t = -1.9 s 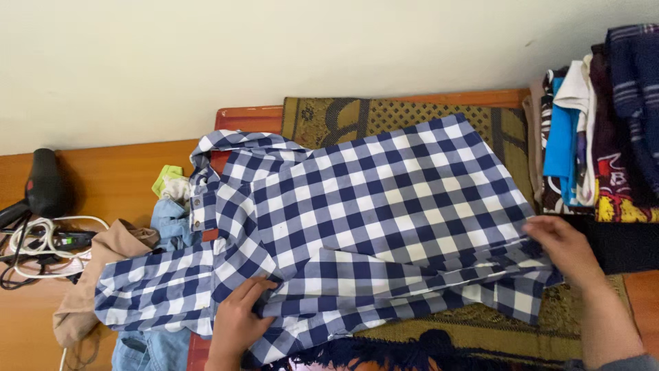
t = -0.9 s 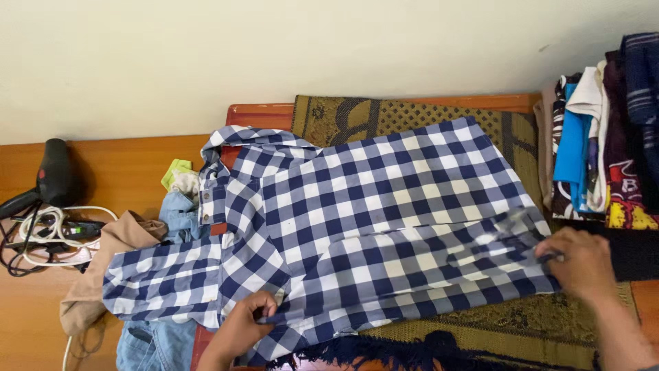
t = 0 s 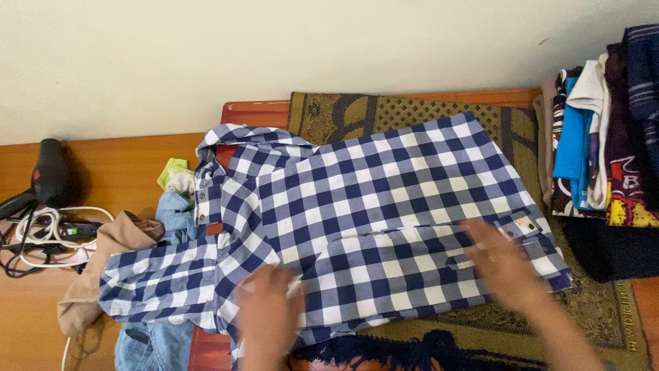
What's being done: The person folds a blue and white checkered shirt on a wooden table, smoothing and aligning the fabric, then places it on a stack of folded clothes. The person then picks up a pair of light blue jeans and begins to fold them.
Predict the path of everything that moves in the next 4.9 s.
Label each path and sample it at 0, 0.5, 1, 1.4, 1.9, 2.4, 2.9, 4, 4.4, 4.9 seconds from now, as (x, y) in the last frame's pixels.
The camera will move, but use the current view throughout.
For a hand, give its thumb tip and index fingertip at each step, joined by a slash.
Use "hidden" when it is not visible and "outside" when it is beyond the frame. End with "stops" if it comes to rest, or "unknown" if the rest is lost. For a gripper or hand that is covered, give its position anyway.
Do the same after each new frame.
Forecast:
blue and white checkered shirt: (349, 235) (349, 235) (349, 235) (349, 235) (349, 235) (349, 235) (349, 229) (340, 272) (341, 268) (336, 273)
left hand: (299, 291)/(292, 275) (376, 298)/(359, 248) (369, 295)/(346, 246) (358, 273)/(338, 235) (320, 235)/(292, 209) (254, 192)/(235, 180) (223, 164)/(212, 164) (250, 295)/(230, 302) (238, 220)/(219, 221) (235, 194)/(233, 201)
right hand: (472, 253)/(469, 231) (406, 284)/(401, 247) (459, 262)/(458, 225) (452, 240)/(461, 206) (423, 209)/(433, 177) (421, 163)/(427, 134) (458, 119)/(456, 96) (517, 226)/(510, 218) (438, 240)/(438, 208) (440, 242)/(437, 209)

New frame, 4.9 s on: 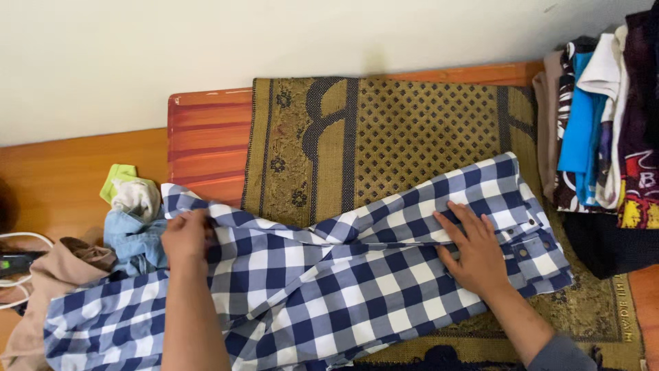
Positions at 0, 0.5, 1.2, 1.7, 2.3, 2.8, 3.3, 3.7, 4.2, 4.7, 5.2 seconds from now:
left hand: (203, 211)/(202, 220) (372, 284)/(376, 268) (242, 308)/(248, 295) (243, 339)/(248, 327) (227, 260)/(219, 258) (216, 249)/(194, 259) (219, 261)/(199, 258) (288, 332)/(274, 291) (242, 283)/(233, 283) (238, 281)/(234, 279) (246, 276)/(238, 276)
right hand: (441, 250)/(437, 215) (471, 230)/(433, 207) (542, 251)/(478, 222) (572, 239)/(536, 236) (512, 204)/(533, 192) (502, 159)/(503, 151) (506, 207)/(515, 182) (500, 317)/(504, 293) (547, 190)/(512, 193) (554, 170)/(549, 166) (495, 217)/(525, 203)

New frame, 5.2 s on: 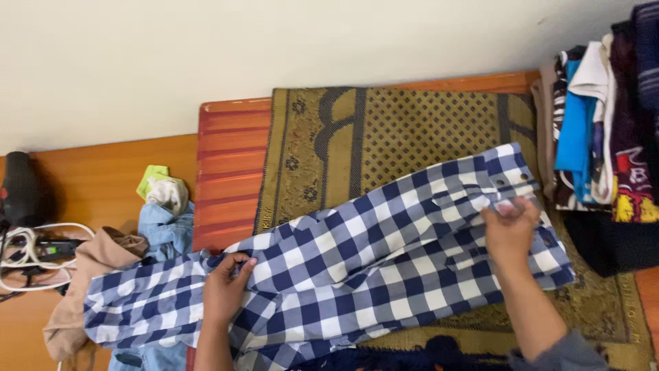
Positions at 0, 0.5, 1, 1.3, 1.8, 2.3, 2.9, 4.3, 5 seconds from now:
left hand: (255, 262)/(248, 263) (250, 263)/(249, 263) (229, 257)/(234, 259) (236, 259)/(230, 270) (333, 269)/(302, 246) (306, 279)/(271, 243) (191, 252)/(187, 251) (256, 352)/(246, 337) (342, 268)/(318, 236)
right hand: (489, 211)/(518, 198) (400, 241)/(399, 253) (387, 278)/(381, 276) (376, 309)/(371, 310) (462, 222)/(470, 197) (469, 204)/(486, 172) (471, 204)/(489, 176) (413, 232)/(421, 200) (407, 240)/(417, 203)

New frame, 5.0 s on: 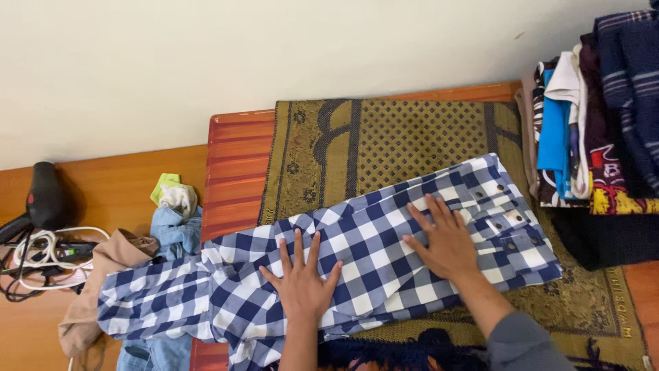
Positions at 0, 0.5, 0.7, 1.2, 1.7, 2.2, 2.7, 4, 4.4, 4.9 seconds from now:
left hand: (339, 263)/(317, 233) (340, 262)/(318, 230) (339, 262)/(316, 231) (340, 261)/(316, 231) (340, 262)/(317, 232) (339, 262)/(317, 232) (337, 264)/(316, 233) (336, 262)/(315, 232) (336, 262)/(315, 233) (416, 273)/(402, 233)
right hand: (402, 238)/(412, 202) (437, 223)/(449, 193) (443, 216)/(459, 191) (443, 217)/(457, 192) (442, 217)/(457, 192) (442, 217)/(458, 192) (490, 202)/(518, 185) (393, 265)/(398, 233) (410, 233)/(410, 200) (405, 289)/(404, 246)

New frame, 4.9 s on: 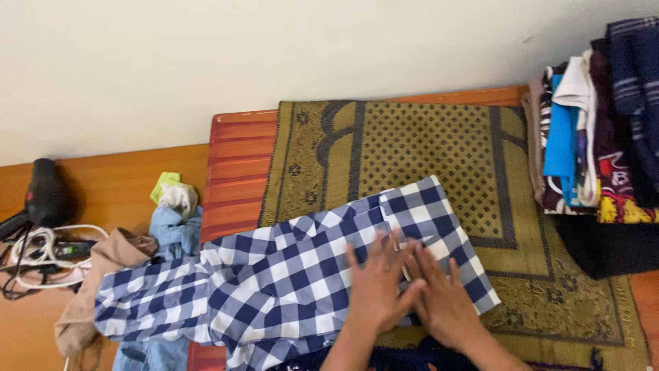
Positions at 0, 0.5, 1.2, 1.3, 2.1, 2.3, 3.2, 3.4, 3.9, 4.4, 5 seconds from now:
blue and white checkered shirt: (340, 272) (340, 272) (340, 272) (340, 272) (340, 272) (340, 272) (337, 274) (342, 274) (339, 271) (328, 276) (324, 283)
left hand: (417, 279)/(404, 239) (430, 298)/(431, 261) (434, 301)/(434, 259) (433, 301)/(432, 261) (434, 303)/(433, 260) (432, 302)/(433, 260) (427, 263)/(391, 248) (436, 256)/(424, 258) (424, 251)/(411, 212) (398, 274)/(363, 224) (417, 311)/(397, 258)
right hand: (406, 294)/(405, 251) (443, 257)/(446, 223) (435, 224)/(458, 186) (416, 226)/(435, 187) (429, 235)/(440, 203) (435, 250)/(447, 218) (442, 252)/(450, 223) (445, 254)/(454, 225) (442, 264)/(453, 230) (400, 258)/(411, 226) (446, 274)/(433, 241)

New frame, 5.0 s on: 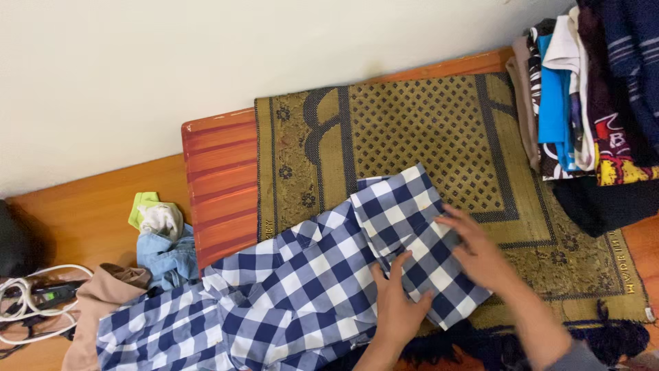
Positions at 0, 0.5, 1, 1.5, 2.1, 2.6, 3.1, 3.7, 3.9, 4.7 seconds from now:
blue and white checkered shirt: (335, 283) (334, 281) (339, 275) (338, 272) (356, 269) (435, 237) (423, 239) (423, 243) (438, 243) (456, 240)
left hand: (434, 296)/(406, 246) (433, 291)/(389, 234) (432, 290)/(388, 238) (415, 286)/(377, 252) (473, 268)/(426, 230) (487, 267)/(472, 229) (229, 304)/(170, 352) (210, 298)/(197, 299) (307, 262)/(281, 252) (386, 266)/(358, 230)
right hand: (454, 253)/(437, 222) (482, 297)/(458, 233) (456, 278)/(460, 222) (439, 238)/(451, 211) (477, 232)/(463, 223) (591, 195)/(580, 168) (535, 209)/(564, 174) (378, 280)/(375, 239) (409, 228)/(387, 221) (429, 222)/(436, 193)

